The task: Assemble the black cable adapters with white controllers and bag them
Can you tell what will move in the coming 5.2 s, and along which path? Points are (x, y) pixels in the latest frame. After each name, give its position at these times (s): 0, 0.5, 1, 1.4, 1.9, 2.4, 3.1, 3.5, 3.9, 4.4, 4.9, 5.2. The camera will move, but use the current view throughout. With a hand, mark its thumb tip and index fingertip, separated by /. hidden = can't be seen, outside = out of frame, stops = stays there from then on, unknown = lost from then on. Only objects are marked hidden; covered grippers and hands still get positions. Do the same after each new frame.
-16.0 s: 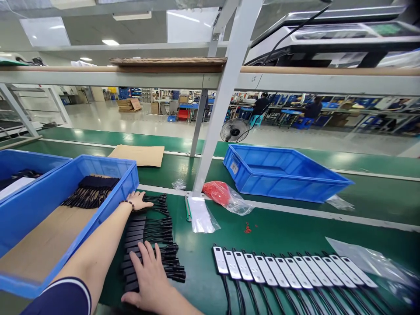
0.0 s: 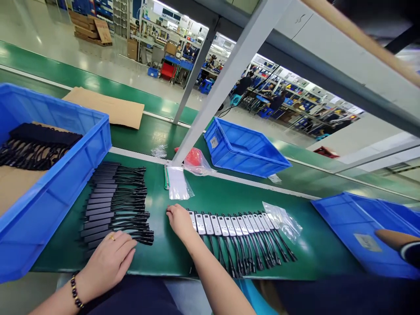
black cable adapter: (117, 243) (122, 242) (126, 241) (131, 239) (132, 238) (131, 238) (133, 237) (132, 238) stops
left hand: (132, 251)/(138, 248) (134, 239)/(138, 234) (133, 239)/(135, 243) (146, 244)/(160, 226) (155, 232)/(155, 234) (155, 230)/(150, 232) (154, 231)/(153, 235) (155, 228)/(156, 235) (151, 227)/(153, 229) (156, 228)/(150, 232) (152, 227)/(152, 231) (151, 226)/(157, 229)
right hand: (169, 213)/(168, 212) (172, 214)/(169, 214) (166, 221)/(164, 222) (159, 226)/(157, 229) (162, 227)/(161, 227) (155, 228)/(156, 231) (158, 225)/(157, 227) (167, 224)/(167, 223) (160, 224)/(159, 225) (155, 226)/(156, 231) (160, 222)/(159, 225) (166, 223)/(165, 220)

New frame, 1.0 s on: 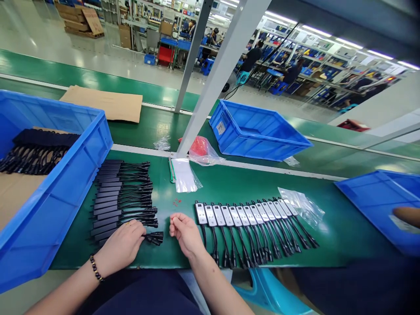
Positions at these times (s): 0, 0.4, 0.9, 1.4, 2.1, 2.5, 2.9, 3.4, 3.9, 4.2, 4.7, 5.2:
left hand: (140, 236)/(144, 240) (154, 240)/(167, 222) (162, 228)/(162, 230) (162, 226)/(157, 228) (161, 227)/(160, 231) (161, 224)/(163, 231) (158, 223)/(160, 225) (162, 224)/(157, 228) (158, 223)/(160, 227) (157, 223)/(164, 225) (129, 217)/(133, 218) (134, 223)/(139, 227)
right hand: (173, 216)/(171, 218) (165, 222)/(164, 225) (169, 223)/(168, 223) (162, 224)/(163, 227) (164, 222)/(164, 223) (173, 219)/(174, 218) (166, 220)/(166, 221) (161, 223)/(163, 227) (166, 218)/(166, 220) (173, 218)/(172, 215) (165, 224)/(165, 224) (168, 224)/(169, 223)

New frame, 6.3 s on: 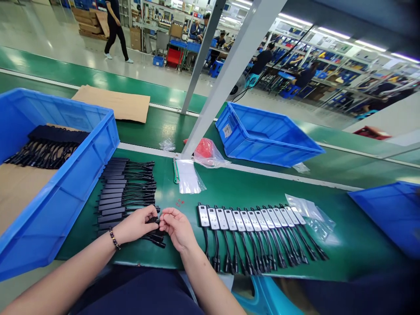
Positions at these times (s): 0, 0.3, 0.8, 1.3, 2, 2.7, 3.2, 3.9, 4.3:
left hand: (159, 223)/(159, 220) (159, 214)/(158, 219) (156, 216)/(157, 218) (156, 218)/(155, 218) (154, 216)/(156, 219) (155, 215)/(155, 215) (158, 216)/(153, 219) (154, 211)/(154, 214) (154, 221)/(160, 222)
right hand: (165, 215)/(165, 213) (166, 215)/(168, 215) (164, 212)/(165, 215) (157, 214)/(159, 218) (161, 211)/(161, 211) (160, 212)/(160, 213) (155, 214)/(158, 219) (164, 205)/(163, 209) (171, 207)/(172, 206)

